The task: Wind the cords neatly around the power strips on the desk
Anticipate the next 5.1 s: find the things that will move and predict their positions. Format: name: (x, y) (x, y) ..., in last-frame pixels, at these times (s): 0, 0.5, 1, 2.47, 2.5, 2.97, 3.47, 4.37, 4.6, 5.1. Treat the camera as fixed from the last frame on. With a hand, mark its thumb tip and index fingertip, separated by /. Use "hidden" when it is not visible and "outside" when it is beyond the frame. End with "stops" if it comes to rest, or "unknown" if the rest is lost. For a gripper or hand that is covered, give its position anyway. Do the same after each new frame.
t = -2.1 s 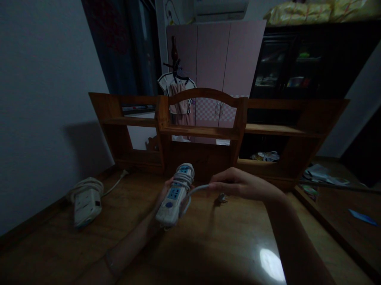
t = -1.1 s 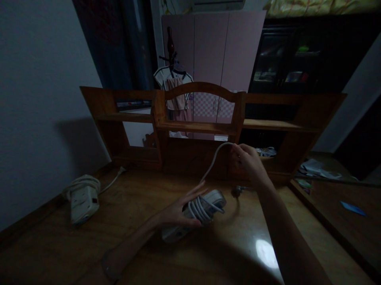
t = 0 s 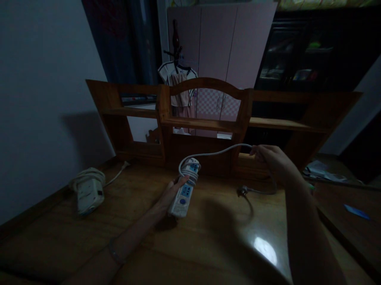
white power strip with blue sockets and cord: (186, 188) (189, 190) (185, 189) (179, 185) (179, 185) (180, 189) (185, 198) (179, 185) (180, 187) (179, 189)
left hand: (189, 178)/(189, 181) (199, 187)/(193, 174) (190, 181)/(190, 181) (179, 171)/(193, 171) (179, 171)/(194, 171) (179, 172)/(198, 177) (187, 187)/(199, 190) (182, 174)/(194, 174) (182, 175)/(195, 180) (182, 177)/(193, 180)
right hand: (254, 148)/(254, 155) (206, 169)/(193, 159) (198, 176)/(194, 176) (246, 153)/(246, 154) (244, 154)/(244, 155) (217, 171)/(212, 167) unknown

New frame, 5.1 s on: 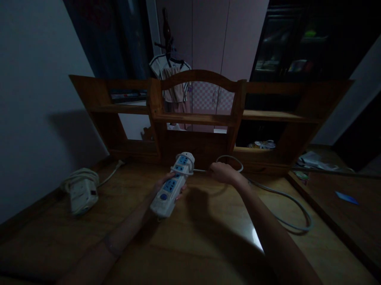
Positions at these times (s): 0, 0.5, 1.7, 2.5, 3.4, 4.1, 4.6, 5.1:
white power strip with blue sockets and cord: (173, 184) (174, 185) (183, 209) (161, 172) (184, 179) (190, 193) (190, 185) (180, 177)
left hand: (176, 173)/(188, 175) (178, 175)/(189, 175) (188, 202)/(198, 207) (163, 167)/(169, 165) (190, 184)/(192, 174) (186, 190)/(198, 183) (189, 185)/(203, 177) (183, 183)/(182, 161)
right hand: (209, 174)/(210, 176) (232, 136)/(226, 141) (240, 131)/(235, 136) (266, 130)/(259, 128) (269, 159)/(260, 156) (209, 176)/(194, 164) (206, 173)/(203, 176) (204, 171)/(203, 174)

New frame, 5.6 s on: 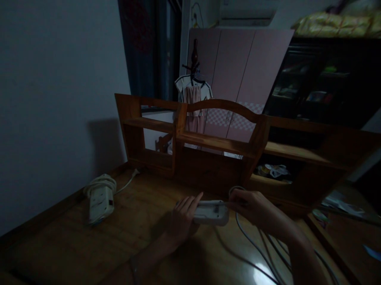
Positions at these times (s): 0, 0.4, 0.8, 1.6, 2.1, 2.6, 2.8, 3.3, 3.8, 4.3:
white power strip with blue sockets and cord: (202, 212) (201, 213) (209, 247) (184, 195) (189, 200) (195, 207) (196, 208) (197, 219) (200, 226) (203, 220)
left hand: (203, 218)/(203, 193) (202, 215)/(206, 195) (210, 252)/(226, 256) (186, 192)/(191, 187) (191, 196)/(196, 187) (197, 202)/(207, 201) (196, 201)/(206, 201) (196, 203)/(212, 207) (203, 212)/(208, 220) (209, 233)/(211, 221)
right hand: (231, 204)/(234, 210) (229, 202)/(230, 207) (243, 181)/(243, 184) (273, 173)/(274, 173) (270, 175)/(271, 175) (255, 183)/(256, 186) (253, 184)/(255, 188) (230, 193)/(231, 198) (228, 195)/(229, 200) (230, 193)/(231, 197)

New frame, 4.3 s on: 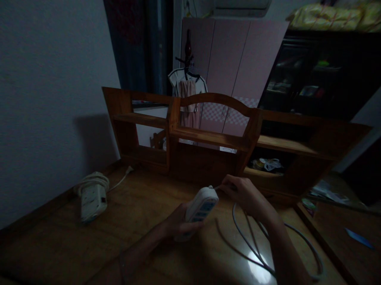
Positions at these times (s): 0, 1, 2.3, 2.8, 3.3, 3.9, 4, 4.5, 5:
white power strip with blue sockets and cord: (196, 213) (195, 198) (194, 215) (188, 205) (184, 203) (166, 198) (169, 199) (193, 196) (195, 194)
left hand: (203, 225)/(205, 213) (202, 207)/(197, 192) (202, 210)/(201, 207) (195, 197)/(196, 201) unknown
right hand: (223, 186)/(223, 189) (220, 186)/(215, 185) (223, 186)/(223, 190) (206, 197)/(196, 187) (202, 205)/(188, 183) (188, 197)/(183, 199) (194, 192)/(188, 189) (221, 188)/(224, 193) (219, 184)/(219, 191)

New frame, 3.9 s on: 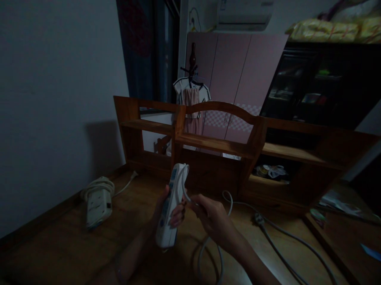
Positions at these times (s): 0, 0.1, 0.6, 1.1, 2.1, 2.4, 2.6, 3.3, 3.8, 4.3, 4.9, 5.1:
white power strip with blue sockets and cord: (173, 205) (175, 206) (199, 204) (201, 202) (196, 200) (192, 196) (199, 203) (183, 187) (197, 196) (207, 253) outside outside
left hand: (169, 186)/(184, 201) (173, 187)/(188, 202) (199, 215)/(199, 193) (198, 214)/(198, 191) (193, 208)/(194, 183) (191, 205)/(191, 180) (196, 212)/(197, 185) (188, 194)/(177, 175) (202, 208)/(193, 185) (222, 265)/(217, 226) outside/(233, 272) outside/(230, 268)
right hand: (194, 205)/(190, 207) (201, 199)/(194, 197) (227, 196)/(230, 201) (225, 192)/(225, 199) (224, 185)/(220, 190) (223, 187)/(219, 189) (226, 185)/(222, 186) (201, 197)/(199, 197) (203, 193)/(210, 193) (238, 186)/(240, 191) (257, 209)/(257, 211) (266, 212)/(264, 213)

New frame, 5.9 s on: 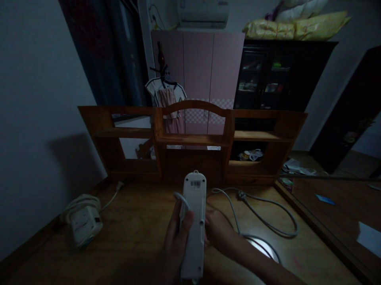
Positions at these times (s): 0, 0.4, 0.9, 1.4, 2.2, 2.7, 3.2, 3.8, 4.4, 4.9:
white power strip with blue sockets and cord: (193, 226) (185, 231) (197, 212) (190, 238) (198, 250) (197, 214) (213, 245) (196, 240) (206, 247) (209, 262)
left hand: (189, 211)/(186, 201) (187, 213)/(185, 207) (198, 217)/(191, 204) (196, 227)/(193, 211) (200, 256)/(192, 226) (203, 219)/(194, 209) unknown

